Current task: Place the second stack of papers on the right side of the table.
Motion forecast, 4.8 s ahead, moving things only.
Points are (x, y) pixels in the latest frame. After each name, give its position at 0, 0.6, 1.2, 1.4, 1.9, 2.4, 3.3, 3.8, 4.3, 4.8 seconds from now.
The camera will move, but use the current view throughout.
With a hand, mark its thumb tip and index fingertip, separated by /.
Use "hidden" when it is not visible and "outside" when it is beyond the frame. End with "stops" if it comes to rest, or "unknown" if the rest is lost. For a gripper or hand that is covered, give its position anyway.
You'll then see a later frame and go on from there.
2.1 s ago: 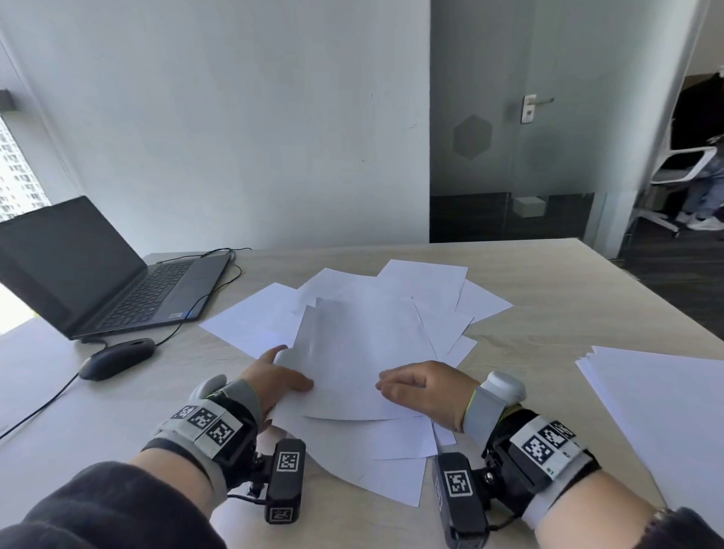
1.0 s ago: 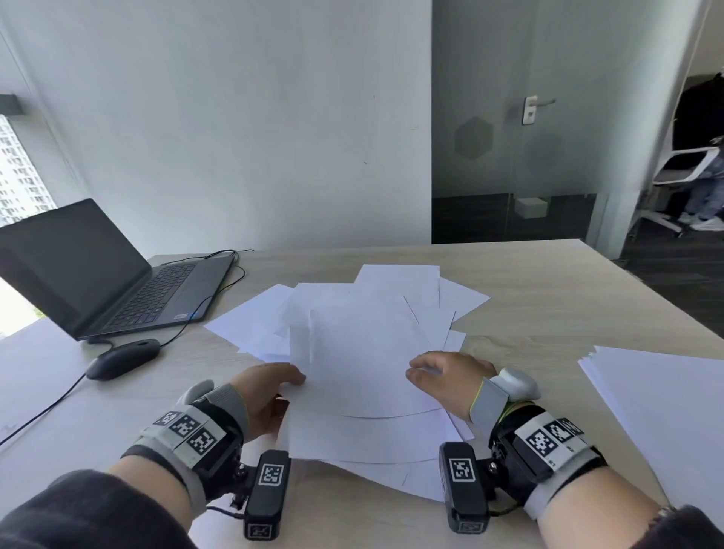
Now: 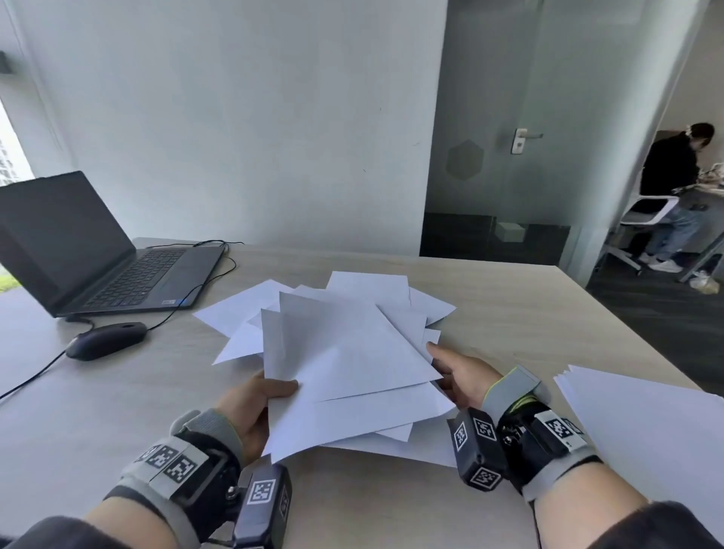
bunch of white paper sheets: (351, 374) (361, 403) (378, 412) (372, 412) (371, 412) (373, 429) (369, 419) (364, 401) (359, 410) (358, 417)
left hand: (297, 393)/(304, 372) (257, 362)/(266, 369) (212, 382)/(217, 387) (247, 369)/(244, 379) (257, 366)/(255, 366) (249, 383)/(251, 388) (294, 385)/(297, 383) (289, 378)/(289, 372) (287, 396)/(286, 368) (279, 390)/(279, 375)
right hand: (423, 347)/(418, 370) (427, 396)/(413, 379) (456, 409)/(449, 389) (448, 413)/(439, 393) (447, 426)/(433, 405) (446, 419)/(436, 403) (442, 408)/(435, 399) (433, 397)/(420, 377) (449, 359)/(455, 368) (488, 377)/(486, 364)

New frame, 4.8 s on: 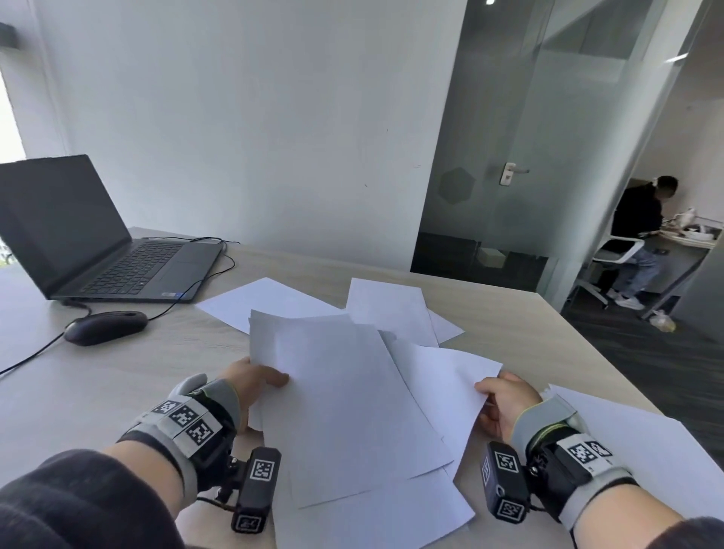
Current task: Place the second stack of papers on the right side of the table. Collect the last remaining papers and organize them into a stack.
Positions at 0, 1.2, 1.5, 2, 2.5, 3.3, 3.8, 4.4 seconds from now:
bunch of white paper sheets: (356, 419) (358, 431) (365, 434) (370, 446) (369, 456) (377, 463) (373, 483) (370, 496)
left hand: (282, 388)/(282, 373) (273, 346)/(271, 376) (256, 387)/(265, 382) (239, 364)/(245, 350) (256, 414)/(251, 424) (308, 407)/(307, 404) (300, 419)/(301, 420) (268, 513)/outside
right hand: (479, 389)/(478, 377) (437, 393)/(443, 346) (452, 396)/(448, 351) (452, 401)/(452, 358) (444, 394)/(448, 368) (427, 385)/(431, 393) (414, 395)/(421, 402) (406, 497)/(418, 444)

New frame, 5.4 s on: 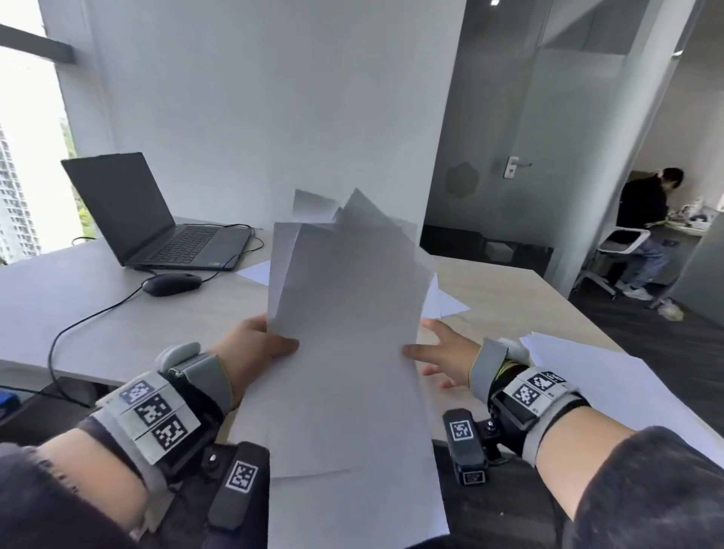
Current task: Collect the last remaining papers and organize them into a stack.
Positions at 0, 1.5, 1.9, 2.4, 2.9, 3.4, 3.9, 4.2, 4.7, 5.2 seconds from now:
bunch of white paper sheets: (348, 368) (392, 268) (398, 260) (457, 264) (440, 297) (406, 317) (413, 331) (418, 327) (398, 321) (399, 322)
loose white paper sheet: (258, 273) (258, 273) (258, 273) (258, 273) (298, 274) (332, 293) (344, 311) (362, 313) (347, 292) (348, 289)
pair of overlapping white sheets: (443, 302) (443, 302) (443, 302) (443, 302) (443, 302) (443, 302) (369, 337) (395, 363) (392, 385) (392, 385)
left hand: (295, 350)/(305, 331) (365, 255)/(353, 249) (368, 252)/(358, 245) (346, 276)/(353, 275) (332, 295)/(319, 285) (324, 312)/(320, 308) (341, 302)/(310, 299) (352, 317)/(328, 310) (369, 307)/(339, 306) (371, 300)/(350, 295)
right hand: (401, 348)/(414, 322) (414, 277)/(417, 276) (418, 280)/(420, 272) (461, 288)/(462, 286) (453, 308)/(455, 308) (437, 318)/(437, 318) (449, 319)/(448, 319) (461, 327)/(464, 331) (440, 326)/(443, 325) (462, 318)/(453, 318)

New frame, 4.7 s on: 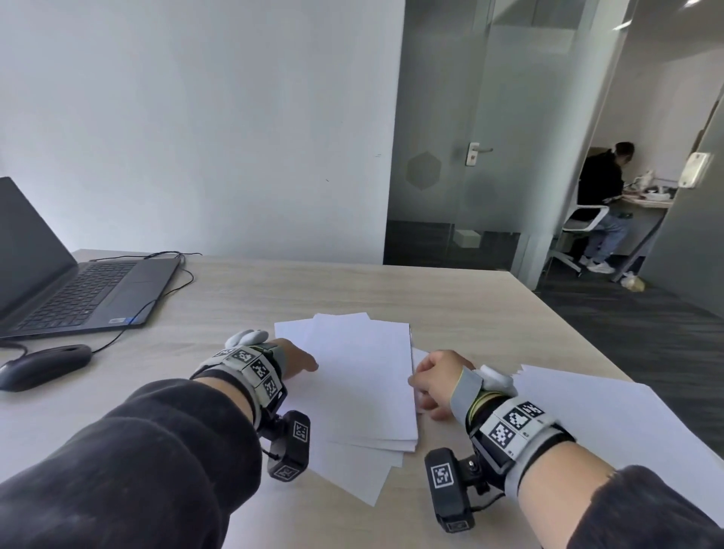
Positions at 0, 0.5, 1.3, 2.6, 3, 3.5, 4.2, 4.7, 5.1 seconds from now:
bunch of white paper sheets: (360, 379) (362, 380) (382, 377) (385, 396) (365, 353) (349, 321) (350, 304) (363, 317) (370, 311)
loose white paper sheet: (294, 340) (309, 342) (347, 345) hidden hidden hidden hidden hidden hidden
pair of overlapping white sheets: (356, 466) (356, 466) (375, 458) (384, 493) (362, 493) hidden hidden hidden hidden
left hand: (321, 365)/(285, 362) (321, 359)/(296, 350) (354, 368)/(309, 351) (354, 407)/(329, 374) (320, 359)/(311, 357) (299, 313)/(303, 309) (298, 312)/(291, 300) (312, 324)/(303, 291) (312, 313)/(317, 299)
right hand: (413, 382)/(417, 379) (439, 370)/(429, 369) (440, 355)/(441, 366) (431, 391)/(435, 393) (409, 358)/(415, 361) (413, 353)/(407, 352) (393, 333)/(391, 326) (398, 328)/(401, 319) (397, 333)/(400, 323)

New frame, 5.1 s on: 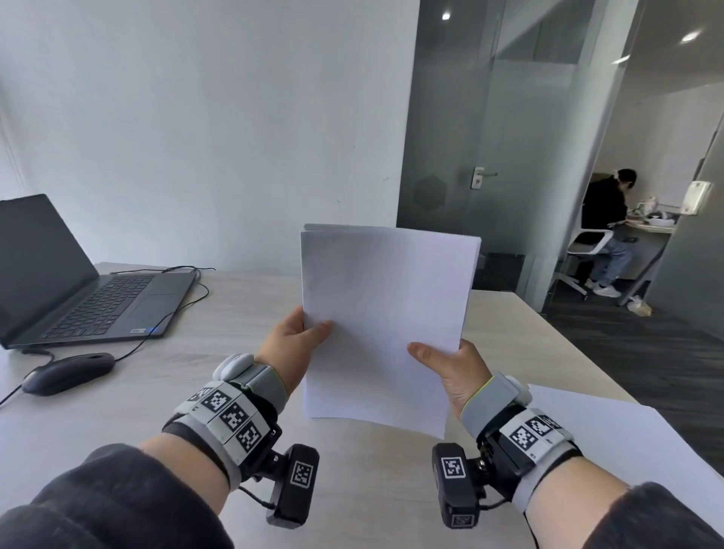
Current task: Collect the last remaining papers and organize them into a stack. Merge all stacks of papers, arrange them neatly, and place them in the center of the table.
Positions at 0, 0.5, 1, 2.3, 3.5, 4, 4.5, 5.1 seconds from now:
bunch of white paper sheets: (382, 326) (391, 348) (571, 438) outside (418, 337) (426, 337) (438, 347) (441, 349)
stack of white paper: (624, 441) (624, 441) (624, 441) outside hidden hidden hidden hidden
left hand: (328, 327)/(333, 314) (335, 369)/(346, 354) (493, 446)/(514, 418) (639, 461)/(624, 455) (371, 338)/(364, 328) (381, 356)/(374, 325) (394, 309)/(381, 286) (391, 219)/(384, 239)
right hand: (408, 348)/(411, 338) (418, 377)/(420, 368) (632, 435)/(632, 434) outside (456, 355)/(453, 352) (462, 348)/(464, 347) (491, 305)/(489, 303) (522, 233)/(523, 253)

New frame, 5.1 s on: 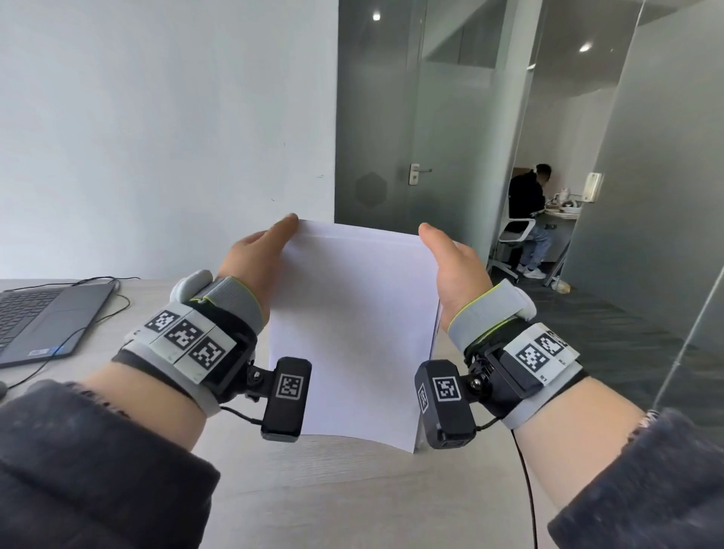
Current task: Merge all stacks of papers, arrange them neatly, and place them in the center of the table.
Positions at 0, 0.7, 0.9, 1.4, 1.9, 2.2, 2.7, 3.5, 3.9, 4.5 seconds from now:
bunch of white paper sheets: (353, 334) (353, 339) (354, 338) (355, 329) (353, 333) (355, 331) (328, 362) (311, 343) stops
left hand: (296, 213)/(296, 233) (295, 226)/(300, 239) (296, 216)/(300, 233) (327, 314)/(314, 301) (325, 356)/(315, 340) (323, 360)/(313, 347) (287, 385)/(290, 373) (276, 356)/(268, 353) (276, 358)/(268, 341) (274, 344)/(262, 333)
right hand: (414, 220)/(422, 239) (417, 236)/(395, 245) (418, 233)/(401, 247) (387, 315)/(387, 314) (376, 352)/(381, 349) (379, 355)/(382, 352) (364, 370)/(367, 369) (346, 346)/(361, 344) (350, 340)/(357, 335) (357, 334)/(357, 328)

